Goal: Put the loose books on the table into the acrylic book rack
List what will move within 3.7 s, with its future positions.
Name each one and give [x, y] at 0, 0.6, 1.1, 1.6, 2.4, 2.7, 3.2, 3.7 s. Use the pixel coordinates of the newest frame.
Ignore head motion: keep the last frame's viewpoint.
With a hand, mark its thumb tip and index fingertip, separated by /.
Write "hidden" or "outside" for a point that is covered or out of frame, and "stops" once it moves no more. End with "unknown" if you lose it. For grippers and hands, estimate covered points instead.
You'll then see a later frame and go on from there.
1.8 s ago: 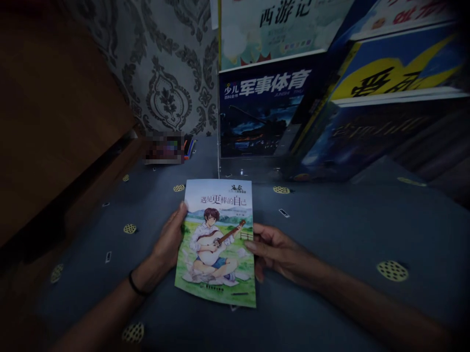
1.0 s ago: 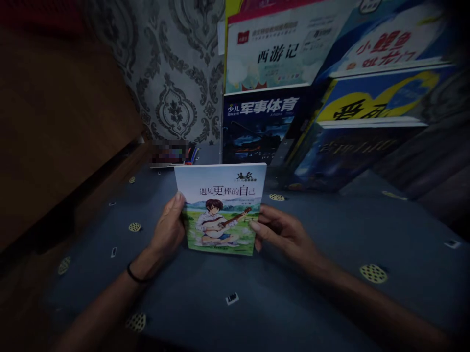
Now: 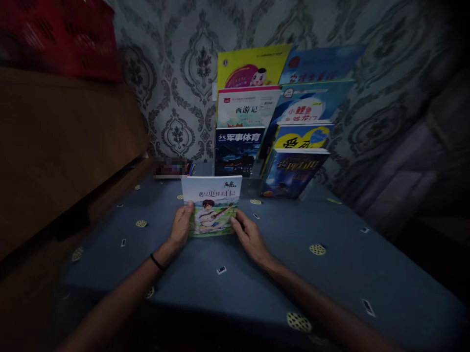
paperback with guitar-playing boy on cover: [212, 207] [213, 208] [214, 208] [215, 210] [213, 208] [209, 201] [205, 195] [210, 203]
left hand: [194, 201]/[203, 206] [213, 219]/[209, 211] [210, 218]/[208, 208] [188, 202]/[205, 203] unknown
right hand: [230, 218]/[223, 216] [225, 224]/[228, 222] [228, 221]/[226, 220] [229, 221]/[226, 220] [230, 217]/[223, 219] [224, 207]/[217, 206] [214, 208]/[207, 207] [216, 215]/[214, 215]

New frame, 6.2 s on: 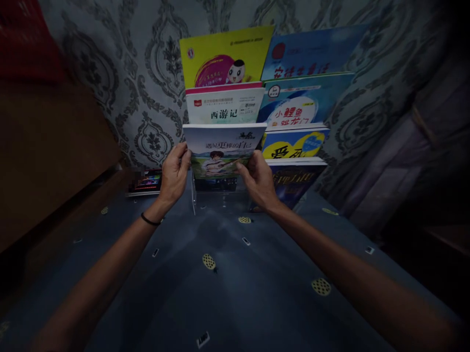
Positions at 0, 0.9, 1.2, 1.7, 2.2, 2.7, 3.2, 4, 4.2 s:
paperback with guitar-playing boy on cover: [222, 154] [217, 165] stops
left hand: [192, 148]/[194, 154] [192, 159]/[195, 157] [193, 157]/[195, 149] [193, 156]/[194, 161] [192, 157]/[192, 165] [191, 160]/[194, 168] [191, 160]/[194, 167] [186, 170]/[188, 162] [167, 188]/[166, 180]
right hand: [236, 164]/[238, 159] [235, 174]/[231, 163] [232, 176]/[235, 156] [231, 177]/[231, 167] [234, 177]/[232, 167] [234, 179]/[234, 167] [234, 179]/[234, 165] [237, 185]/[243, 165] [229, 220]/[225, 199]

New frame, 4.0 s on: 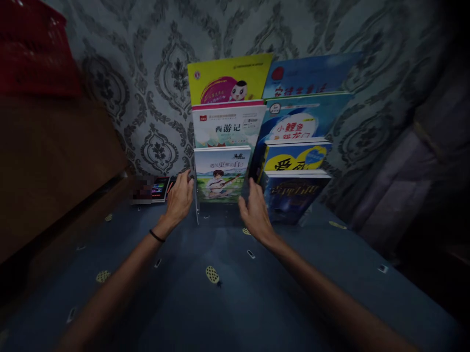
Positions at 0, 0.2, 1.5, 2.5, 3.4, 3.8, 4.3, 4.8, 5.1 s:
red and black folk culture book: [151, 189] [151, 189] [151, 191] [153, 234] [172, 295] [173, 309] [178, 302] stops
left hand: [191, 181]/[193, 172] [171, 197]/[170, 189] [152, 198]/[153, 198] [149, 258]/[153, 258] [171, 253]/[175, 238] [156, 251]/[170, 245] [160, 254]/[174, 247] [160, 256]/[179, 247] [163, 256]/[182, 250]
right hand: [241, 197]/[247, 176] [232, 232]/[229, 210] [225, 251]/[215, 244] [224, 252]/[215, 247] [220, 252]/[211, 251] [221, 262]/[205, 254] [221, 264]/[207, 259] [223, 269]/[208, 258] [223, 268]/[208, 260]

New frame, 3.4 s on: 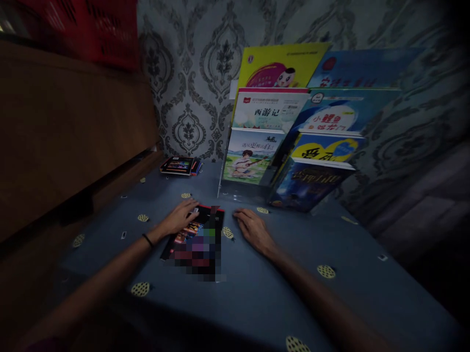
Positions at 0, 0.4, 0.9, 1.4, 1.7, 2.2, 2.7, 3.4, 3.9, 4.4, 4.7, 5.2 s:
left hand: [196, 213]/[198, 204] [185, 208]/[195, 207] [187, 211]/[198, 209] [187, 213]/[202, 210] [190, 213]/[205, 213] [198, 216]/[213, 213] [214, 217]/[229, 217] [215, 218]/[232, 222] [213, 225]/[231, 229] [203, 238]/[231, 243] [199, 249]/[230, 249] [194, 276]/[226, 275]
right hand: [238, 219]/[230, 217] [238, 224]/[226, 217] [238, 227]/[226, 221] [239, 230]/[227, 221] [239, 229]/[227, 222] [238, 227]/[227, 222] [239, 229]/[227, 222] [244, 227]/[230, 220] [242, 230]/[228, 221] [238, 234]/[225, 229] stops

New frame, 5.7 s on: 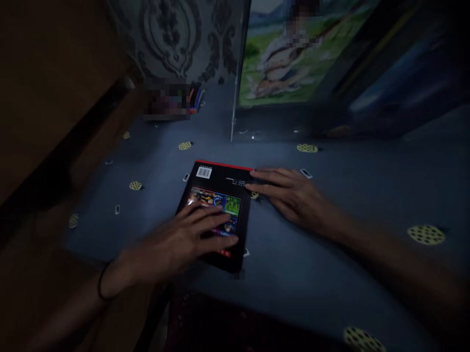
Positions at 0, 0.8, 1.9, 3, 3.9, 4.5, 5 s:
red and black folk culture book: [214, 211] [214, 211] [214, 211] [212, 211] [271, 144] [217, 213] [216, 210]
left hand: [199, 238]/[238, 237] [157, 226]/[182, 214] [204, 272]/[237, 277] [191, 191]/[183, 170] [205, 172]/[211, 144] [181, 200]/[206, 188] [188, 181]/[197, 176]
right hand: [266, 191]/[244, 188] [265, 192]/[242, 187] [264, 192]/[244, 187] [237, 229]/[225, 217] [325, 174]/[296, 176] [258, 217]/[239, 213] [244, 190]/[236, 178]

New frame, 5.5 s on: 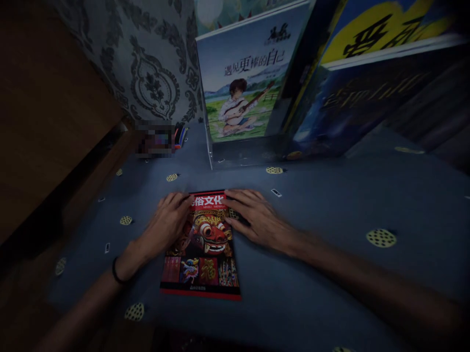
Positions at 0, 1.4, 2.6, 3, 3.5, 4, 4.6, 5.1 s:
red and black folk culture book: [203, 241] [203, 241] [203, 241] [203, 241] [199, 241] [196, 233] [209, 207] [236, 40]
left hand: [188, 209]/[196, 199] [220, 233]/[232, 224] [156, 295]/[172, 281] [156, 295]/[171, 283] [174, 256]/[174, 234] [169, 227]/[166, 213] [179, 200]/[184, 184] [187, 35]/[191, 32]
right hand: [225, 217]/[217, 204] [235, 210]/[219, 203] [176, 323]/[167, 291] [216, 314]/[199, 290] [238, 302]/[222, 281] [224, 256]/[215, 231] [235, 221]/[227, 210] [293, 60]/[287, 56]

